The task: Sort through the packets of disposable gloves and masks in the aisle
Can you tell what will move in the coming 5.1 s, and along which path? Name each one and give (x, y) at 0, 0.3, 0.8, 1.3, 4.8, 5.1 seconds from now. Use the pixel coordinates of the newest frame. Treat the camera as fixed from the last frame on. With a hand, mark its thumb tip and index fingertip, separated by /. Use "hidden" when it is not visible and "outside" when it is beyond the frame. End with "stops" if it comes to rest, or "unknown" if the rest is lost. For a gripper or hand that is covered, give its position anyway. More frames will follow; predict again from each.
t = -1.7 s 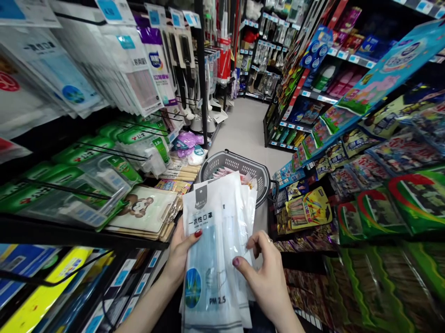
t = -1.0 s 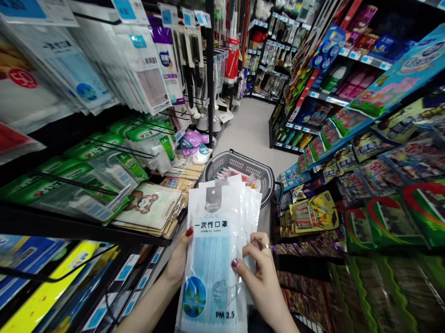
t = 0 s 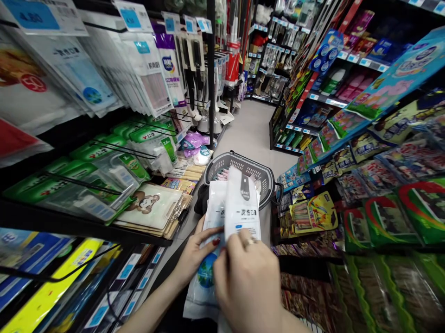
stack of disposable mask packets: (212, 250) (220, 254) (225, 260) (211, 257) (220, 247) (217, 244)
disposable mask packet: (241, 236) (229, 259) (230, 251) (260, 237) hidden hidden
left hand: (218, 238)/(224, 229) (212, 237)/(220, 226) (213, 234)/(219, 225) (218, 238)/(221, 226) (202, 222)/(213, 218) (202, 230)/(206, 211)
right hand: (227, 251)/(222, 256) (221, 245)/(218, 251) (246, 239)/(250, 245) (278, 232)/(277, 232) (237, 238)/(239, 216) (243, 238)/(243, 217)

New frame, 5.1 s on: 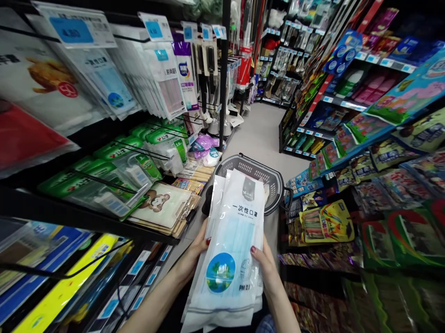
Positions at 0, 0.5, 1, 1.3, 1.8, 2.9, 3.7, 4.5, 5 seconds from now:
stack of disposable mask packets: (226, 250) (223, 252) (224, 250) (217, 248) (231, 248) (229, 251) stops
disposable mask packet: (232, 245) (222, 252) (226, 250) (235, 249) (352, 238) (240, 248) (312, 229) hidden hidden
disposable mask packet: hidden hidden hidden hidden (230, 236) hidden (215, 244) (213, 243) (220, 239)
right hand: (253, 245)/(253, 223) (237, 260)/(256, 228) (245, 244)/(243, 241) (253, 243)/(251, 233) (307, 265)/(320, 270) (251, 237)/(255, 239) (315, 233)/(321, 232) (249, 236)/(249, 230) (260, 248)/(263, 218)

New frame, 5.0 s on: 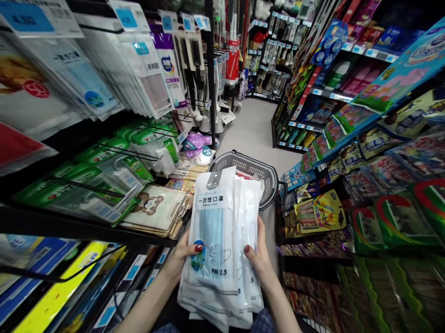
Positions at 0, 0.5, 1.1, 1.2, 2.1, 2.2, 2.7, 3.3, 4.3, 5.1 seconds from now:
stack of disposable mask packets: (224, 248) (214, 244) (218, 249) (220, 251) (224, 247) (222, 248) (220, 249) (212, 252) (217, 246) (220, 245)
disposable mask packet: (214, 236) (209, 226) (215, 226) (218, 226) (286, 235) (256, 222) (229, 250) (240, 253) (252, 233) hidden
disposable mask packet: hidden hidden hidden hidden (224, 247) (222, 248) hidden hidden hidden (207, 246)
left hand: (202, 247)/(201, 225) (198, 248)/(201, 236) (206, 242)/(209, 224) (204, 238)/(210, 224) (212, 242)/(213, 224) (213, 242)/(213, 223) (214, 239)/(215, 222) (211, 242)/(212, 224) unknown
right hand: (253, 242)/(256, 212) (232, 235)/(235, 213) (231, 235)/(247, 249) (237, 232)/(254, 248) (285, 265)/(284, 278) (242, 276)/(242, 289) (237, 243)/(247, 225) (248, 247)/(246, 235) (249, 234)/(247, 227) (253, 239)/(254, 216)

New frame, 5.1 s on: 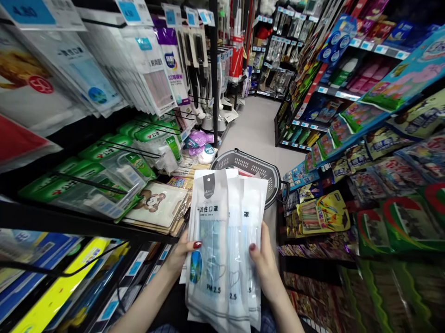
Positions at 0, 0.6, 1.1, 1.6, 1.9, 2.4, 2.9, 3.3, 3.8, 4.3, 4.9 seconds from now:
stack of disposable mask packets: (222, 245) (219, 247) (206, 246) (225, 249) (217, 246) (217, 252) (216, 252) (213, 251) (213, 246) (212, 242) (219, 242)
disposable mask packet: (209, 245) (219, 251) (236, 251) (233, 253) (231, 255) (233, 255) (233, 257) (241, 254) (289, 227) (248, 228) hidden
disposable mask packet: hidden hidden hidden (227, 256) hidden hidden hidden hidden hidden hidden (215, 251)
left hand: (199, 243)/(202, 221) (206, 250)/(212, 225) (203, 237)/(209, 223) (215, 239)/(218, 224) (214, 240)/(214, 224) (213, 241)/(215, 224) (213, 241)/(214, 225) (211, 238)/(210, 224) unknown
right hand: (256, 240)/(257, 216) (246, 247)/(250, 237) (259, 240)/(263, 251) unknown

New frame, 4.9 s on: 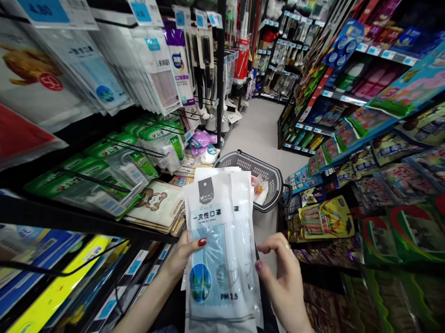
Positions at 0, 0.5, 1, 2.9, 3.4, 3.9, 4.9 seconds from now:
stack of disposable mask packets: (221, 245) (212, 247) (229, 244) hidden (222, 245) (222, 247) (229, 241)
disposable mask packet: (217, 254) (242, 250) (278, 247) (280, 231) (252, 231) hidden hidden
disposable mask packet: hidden hidden (238, 250) hidden (215, 250) (229, 256) (227, 257)
left hand: (205, 239)/(204, 226) (209, 231)/(211, 221) (218, 233)/(216, 220) unknown
right hand: (257, 254)/(259, 250) (254, 252)/(253, 241) (263, 275)/(262, 237) (287, 234)/(293, 232) (253, 237)/(251, 232) unknown

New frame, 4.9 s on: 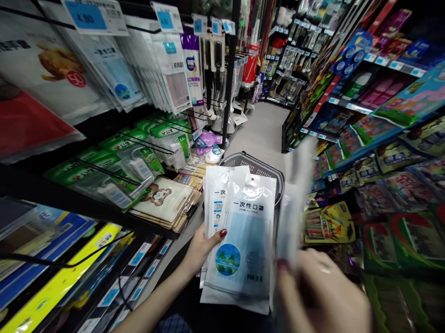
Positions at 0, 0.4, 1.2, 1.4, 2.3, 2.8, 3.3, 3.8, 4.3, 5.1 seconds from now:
stack of disposable mask packets: (233, 236) (229, 233) (218, 239) (223, 234) (229, 237) (223, 227) (236, 231) (230, 233) (233, 238) (234, 234)
disposable mask packet: (231, 250) (230, 250) (262, 242) (319, 222) hidden hidden hidden hidden hidden hidden
disposable mask packet: (242, 242) (234, 245) (220, 249) (218, 241) (225, 249) (239, 248) (239, 246) (238, 244) (237, 240) (234, 234)
left hand: (225, 229)/(225, 218) (219, 228)/(221, 222) (218, 227)/(218, 217) (206, 224)/(206, 216) (209, 230)/(209, 220) (221, 232)/(222, 220) (224, 230)/(225, 216) (223, 233)/(225, 216) (221, 232)/(224, 213) (219, 231)/(222, 214)

